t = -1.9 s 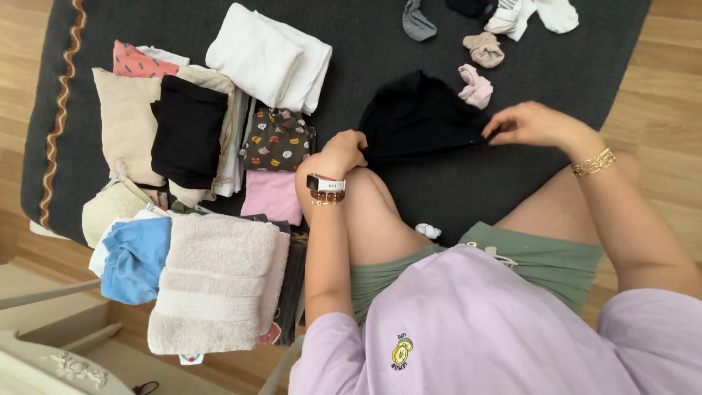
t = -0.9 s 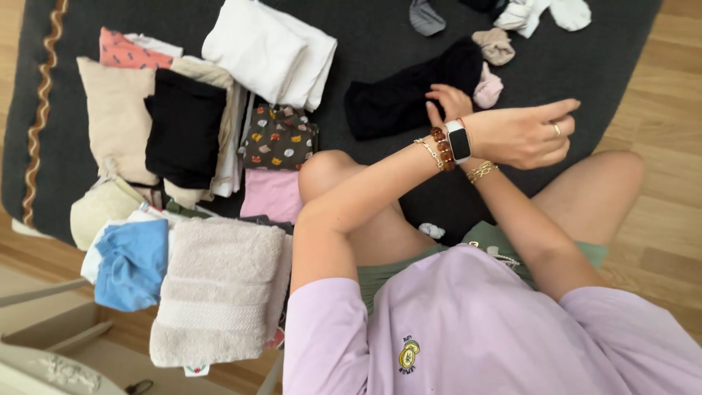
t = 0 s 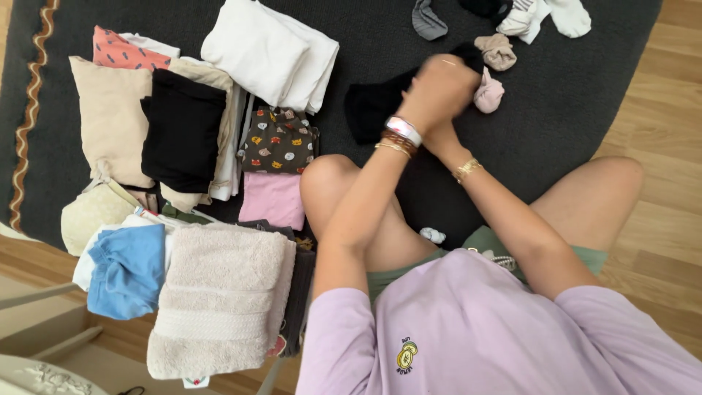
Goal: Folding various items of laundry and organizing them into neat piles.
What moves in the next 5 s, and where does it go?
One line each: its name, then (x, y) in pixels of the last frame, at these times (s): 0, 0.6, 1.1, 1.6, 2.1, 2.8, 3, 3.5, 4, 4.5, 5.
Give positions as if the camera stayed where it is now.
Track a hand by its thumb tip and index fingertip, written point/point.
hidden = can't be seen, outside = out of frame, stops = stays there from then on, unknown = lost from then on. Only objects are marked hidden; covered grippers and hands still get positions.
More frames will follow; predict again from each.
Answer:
black underwear: (400, 97) (437, 100) (459, 19) (436, 106) (438, 109) (441, 89) (433, 85) (433, 67) (50, 323) (124, 204) (96, 218)
left hand: (462, 89)/(461, 87) (439, 80)/(429, 74) (431, 58)/(432, 44) (422, 107)/(412, 129) (416, 120)/(396, 97) (425, 77)/(410, 83) (418, 80)/(396, 77) (405, 66)/(402, 63) (32, 359)/outside (113, 222)/(104, 222) (53, 306)/outside
right hand: (410, 115)/(413, 93) (459, 108)/(453, 109) (492, 41)/(492, 30) (459, 111)/(471, 128) (462, 127)/(475, 112) (443, 64)/(451, 58) (437, 75)/(461, 62) (431, 63)/(443, 25) (203, 273)/(162, 232) (334, 106)/(333, 106) (334, 122)/(329, 112)

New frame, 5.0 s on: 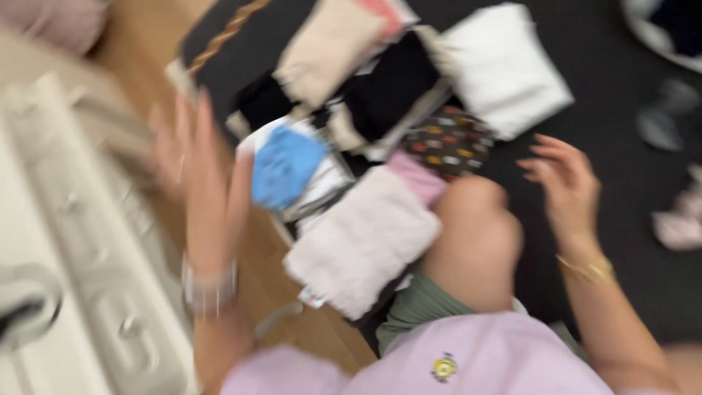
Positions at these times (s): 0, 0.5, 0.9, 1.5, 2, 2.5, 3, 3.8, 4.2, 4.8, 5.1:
gray striped sock: (665, 115) (665, 115) (665, 115) (665, 115) (623, 130) (601, 151) (604, 121) (597, 97) stops
black sock: outside outside outside (687, 192) (637, 117) (597, 161) (604, 110) (572, 102) stops
navy underwear: hidden hidden outside outside outside outside hidden hidden (699, 50) outside outside
left hand: (251, 149)/(205, 97) (525, 298)/(538, 290) (672, 160)/outside (607, 162)/(610, 153) (595, 134)/(598, 138) (595, 131)/(595, 146) (554, 100)/(550, 104) (595, 111)/(561, 98) (594, 119)/(573, 99) (631, 125)/(663, 137) (641, 145)/(672, 162)
right hand: (541, 162)/(538, 150) (591, 197)/(587, 186) (621, 170)/(634, 156) (696, 174)/(693, 175) (603, 133)/(634, 126) (591, 182)/(607, 166) (594, 141)/(609, 120) unknown

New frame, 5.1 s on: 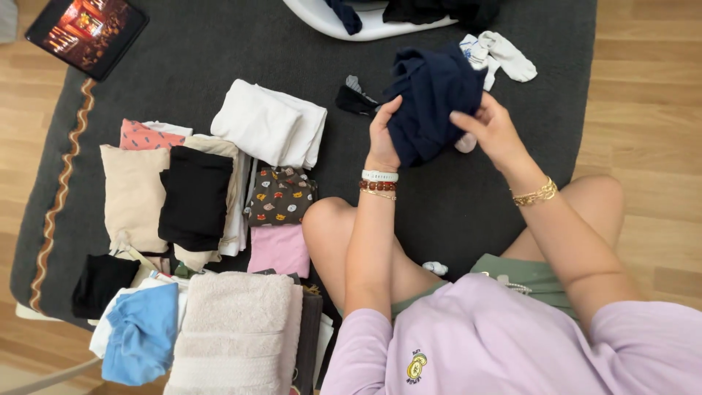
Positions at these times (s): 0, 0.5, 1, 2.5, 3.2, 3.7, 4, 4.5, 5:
navy underwear: (433, 101) (492, 143) (502, 124) (451, 124) (467, 131) (497, 130) (485, 126) (490, 119) (498, 132)
left hand: (394, 99)/(423, 92) (460, 129)/(442, 122) (441, 123)/(444, 93) (358, 109)/(339, 84) (398, 109)/(392, 94) (350, 121)/(365, 111) (372, 125)/(370, 110) (347, 112)/(341, 120) (361, 129)/(366, 135)
right hand: (458, 116)/(458, 105) (503, 97)/(508, 109) (513, 79)/(506, 68) (542, 73)/(559, 82) (531, 106)/(548, 103) (589, 79)/(609, 85) (581, 75)/(585, 63) (600, 81)/(586, 67) (608, 80)/(581, 88)

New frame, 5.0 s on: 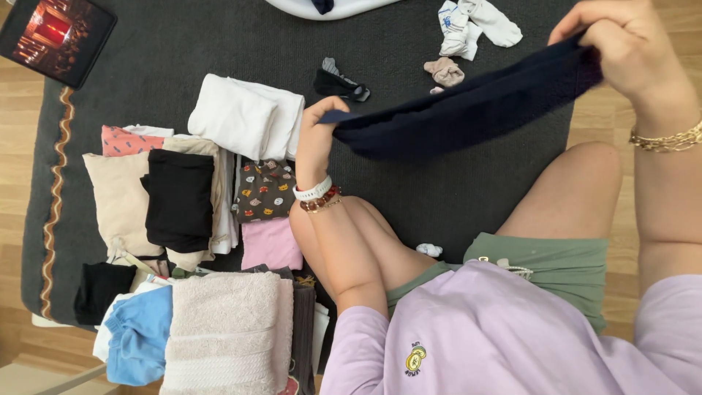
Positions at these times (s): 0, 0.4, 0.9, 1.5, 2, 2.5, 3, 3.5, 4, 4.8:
navy underwear: (466, 110) (458, 125) (453, 107) (438, 98) (407, 91) (401, 132) (393, 130) (383, 118) (334, 144) (325, 147)
left hand: (339, 117)/(346, 122) (335, 143)/(326, 114) (320, 86)/(336, 99) (395, 95)/(376, 70) (403, 144)/(393, 125) (396, 147)/(381, 150) (413, 151)/(383, 136) (393, 139)/(373, 129) (419, 122)/(419, 114) (374, 92)/(360, 77)
right hand: (594, 35)/(565, 46) (583, 64)/(583, 60) (578, 14)/(572, 23) (459, 54)/(452, 47) (473, 78)/(465, 74) (428, 105)/(433, 101) (423, 139)/(425, 145) (398, 115)/(396, 97) (359, 152)/(367, 126) unknown

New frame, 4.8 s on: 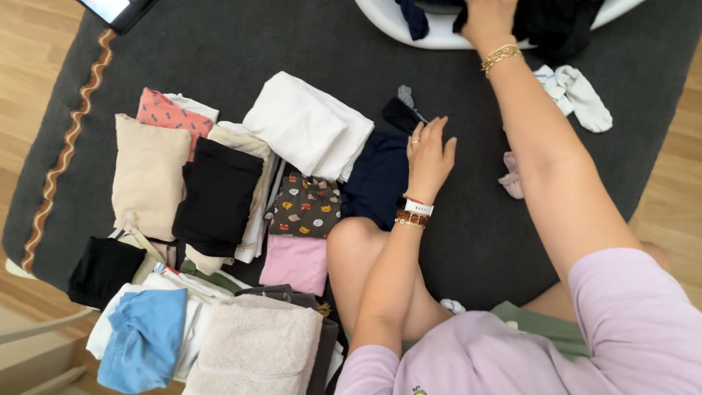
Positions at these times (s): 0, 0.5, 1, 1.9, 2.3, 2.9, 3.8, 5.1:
navy underwear: hidden outside (516, 14) (481, 261) (482, 245) (479, 211) (499, 242) (600, 248)
navy sock: (414, 19) (414, 19) (414, 19) (422, 14) (396, 99) (396, 86) stops
left hand: (453, 138)/(443, 116) (455, 131)/(452, 119) (449, 123)/(452, 113) (479, 208)/(477, 202) (478, 205)/(478, 203) (491, 180)/(498, 174) (355, 146)/(368, 162) (417, 222)/(419, 223)

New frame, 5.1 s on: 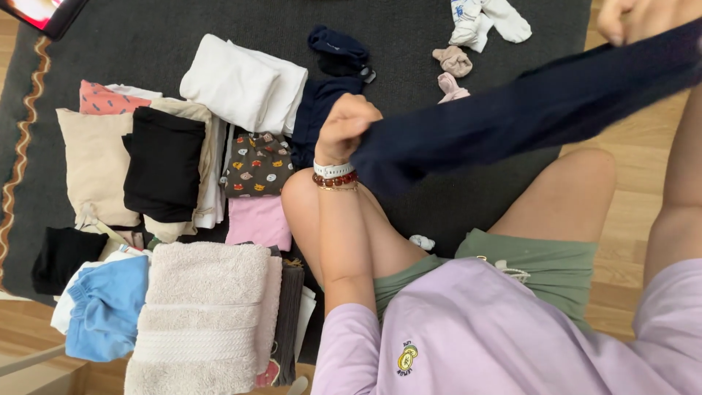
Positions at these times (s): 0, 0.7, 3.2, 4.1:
navy underwear: (516, 112) (471, 117) (462, 90) (450, 152)
left hand: (354, 131)/(363, 142) (396, 80)/(387, 100) (375, 79)/(367, 66) (401, 129)/(387, 117)

